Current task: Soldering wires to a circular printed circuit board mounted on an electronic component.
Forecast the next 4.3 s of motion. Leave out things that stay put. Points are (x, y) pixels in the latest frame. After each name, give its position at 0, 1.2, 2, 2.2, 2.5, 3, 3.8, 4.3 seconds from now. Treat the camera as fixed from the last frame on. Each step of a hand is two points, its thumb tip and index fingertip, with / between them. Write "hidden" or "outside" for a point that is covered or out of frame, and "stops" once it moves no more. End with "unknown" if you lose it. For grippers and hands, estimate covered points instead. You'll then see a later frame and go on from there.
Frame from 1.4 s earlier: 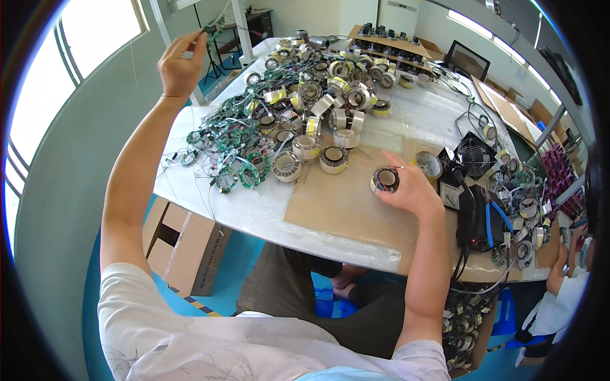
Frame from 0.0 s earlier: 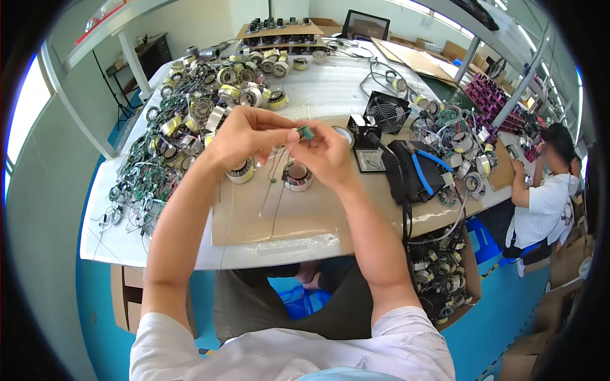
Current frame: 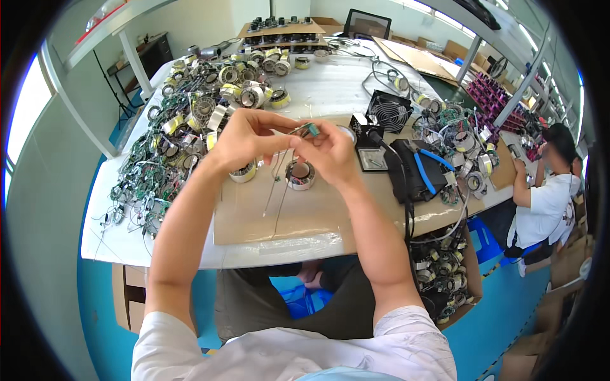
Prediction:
green ring circuit board with wires: (308, 130) (290, 146) (275, 133) (281, 144) (284, 146) (282, 143) (284, 139) (287, 141)
round motor stator with yellow tape: (300, 175) (300, 175) (301, 169) (298, 180) (298, 181) (278, 177) stops
left hand: (297, 138)/(295, 132) (271, 163)/(286, 148) (265, 137)/(265, 137) (276, 148)/(272, 144) (278, 153)/(272, 146) (275, 151)/(272, 147) (271, 150)/(275, 134) (272, 151)/(277, 137)
right hand: (293, 142)/(296, 126) (302, 152)/(302, 132) (300, 188)/(295, 157) (308, 192)/(298, 169) (316, 175)/(315, 156) (282, 155)/(279, 150) (282, 152)/(284, 147) (284, 153)/(285, 149)

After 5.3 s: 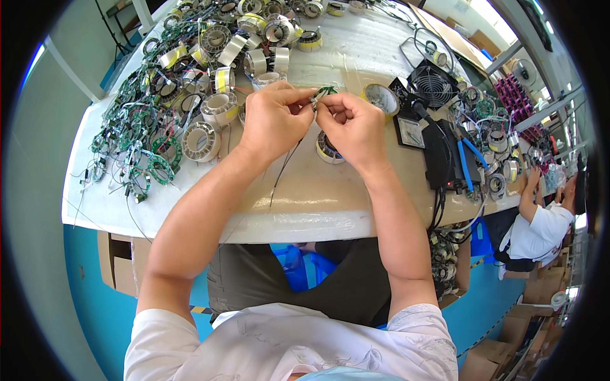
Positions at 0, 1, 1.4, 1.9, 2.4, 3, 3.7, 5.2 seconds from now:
green ring circuit board with wires: (323, 94) (328, 95) (323, 105) (322, 89) (332, 107) (328, 103) (325, 89) (334, 94)
round motor stator with yellow tape: (331, 148) (331, 148) (331, 148) (331, 148) (331, 148) (331, 148) (331, 137) (329, 134)
left hand: (308, 106)/(314, 89) (312, 109)/(316, 92) (313, 113)/(316, 99) (317, 101)/(322, 89) (326, 122)/(334, 108) (322, 109)/(326, 98) (310, 95)/(314, 85) (320, 96)/(321, 94)
right hand: (319, 109)/(322, 103) (321, 111)/(325, 107) (330, 159)/(344, 137) (337, 150)/(337, 141) (349, 142)/(349, 135) (335, 132)/(332, 125) (325, 103)/(324, 98) (331, 100)/(339, 87)

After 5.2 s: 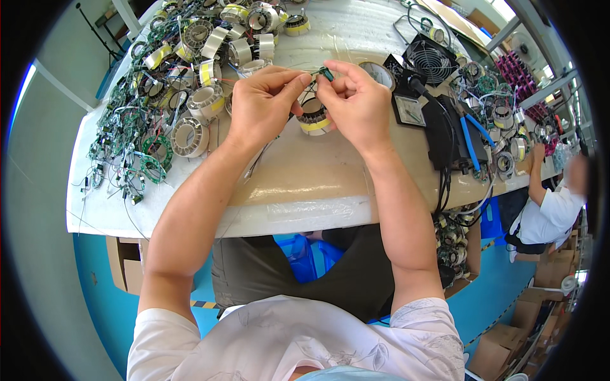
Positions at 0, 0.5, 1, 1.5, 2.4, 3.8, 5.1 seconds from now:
thin solder wire: hidden hidden hidden hidden hidden (280, 83) (291, 89)
left hand: (306, 78)/(308, 76) (301, 76)/(302, 73) (304, 77)/(306, 73) (306, 80)/(306, 70) (316, 100)/(328, 85) (294, 80)/(288, 79) (305, 90)/(297, 88)
right hand: (319, 81)/(327, 67) (316, 78)/(319, 76) (319, 79)/(321, 81) (321, 79)/(323, 79) (342, 76)/(337, 72) (340, 78)/(337, 71) (431, 97)/(424, 99)

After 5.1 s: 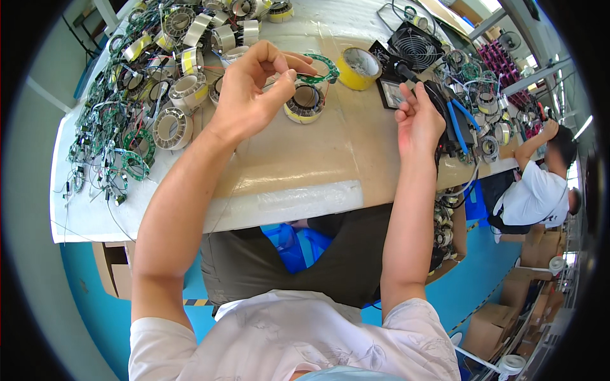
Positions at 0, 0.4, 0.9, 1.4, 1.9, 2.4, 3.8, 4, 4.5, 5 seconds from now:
black soldering iron: (408, 74) (440, 96) (379, 119) (367, 124) (368, 124) (378, 120) (350, 56) (389, 85) (383, 107) (379, 107)
thin solder wire: (279, 75) (280, 79) (294, 75) (296, 78) (297, 80) (298, 77) (279, 81) (282, 78) (303, 73) (303, 73)
right hand: (417, 83)/(409, 85) (458, 108)/(451, 104) (400, 133)/(391, 115) (384, 134)/(380, 121) (384, 135)/(380, 122) (402, 132)/(387, 116) (340, 84)/(345, 58) (396, 107)/(399, 84) (408, 115)/(393, 101) (402, 112)/(390, 101)

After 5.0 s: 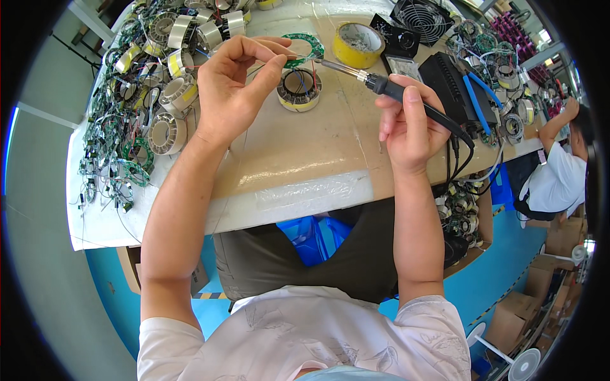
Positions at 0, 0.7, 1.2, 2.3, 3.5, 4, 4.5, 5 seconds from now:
green ring circuit board with wires: (300, 50) (299, 49) (299, 50) (298, 52) (543, 50) hidden hidden hidden
round motor stator with yellow tape: (299, 90) (299, 90) (299, 90) (299, 90) (533, 66) hidden hidden hidden
black soldering iron: (382, 86) (381, 85) (381, 86) (425, 66) (410, 47) stops
round silver motor stator: (221, 51) (221, 51) (221, 51) (221, 51) (221, 51) (221, 51) (221, 54) (296, 32)
thin solder wire: (290, 57) (293, 56) (293, 57) (284, 62) (281, 54) (338, 68) (338, 99) (340, 94)
left hand: (281, 62)/(278, 60) (282, 65)/(282, 60) (282, 65)/(282, 60) (274, 66)/(269, 65) (272, 53)/(267, 58) (327, 75)/(328, 69) (303, 130)/(323, 129) (301, 124)/(321, 119)
right hand: (410, 90)/(396, 77) (409, 89)/(394, 77) (409, 89)/(394, 77) (415, 56)/(411, 58) (541, 57)/(540, 65) (522, 59)/(520, 55) (257, 57)/(240, 43) (316, 35)/(310, 27)

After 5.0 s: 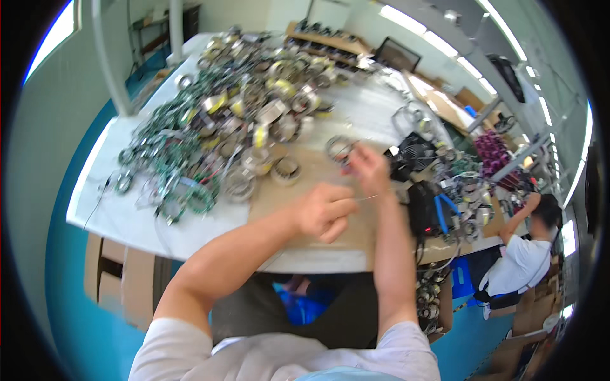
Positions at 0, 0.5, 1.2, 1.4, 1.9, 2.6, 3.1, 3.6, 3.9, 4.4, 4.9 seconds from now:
round silver motor stator: (340, 150) (330, 183) (314, 185) (315, 185) (318, 183) (328, 183) (329, 190) (329, 190) (329, 190) (329, 190) (333, 201)
green ring circuit board with wires: hidden hidden (185, 92) (185, 97) (158, 78) (300, 113) (336, 171) (322, 169) (321, 169) (318, 152) (307, 135)
left hand: (337, 210)/(351, 210) (301, 180)/(289, 177) (191, 100)/(177, 103) (189, 111)/(174, 112) (158, 86)/(156, 91) (296, 128)/(280, 129) (338, 173)/(321, 183) (322, 178)/(326, 168) (319, 177)/(324, 170) (309, 156)/(310, 149) (302, 141)/(299, 134)
right hand: (348, 153)/(344, 144) (338, 167)/(330, 166) (334, 164)/(336, 159) (318, 196)/(329, 163) (312, 198)/(325, 154) (326, 197)/(332, 153) (323, 189)/(331, 155) (329, 169)/(329, 166) (328, 172)/(328, 168) (324, 180)/(342, 148) (343, 215)/(320, 186)

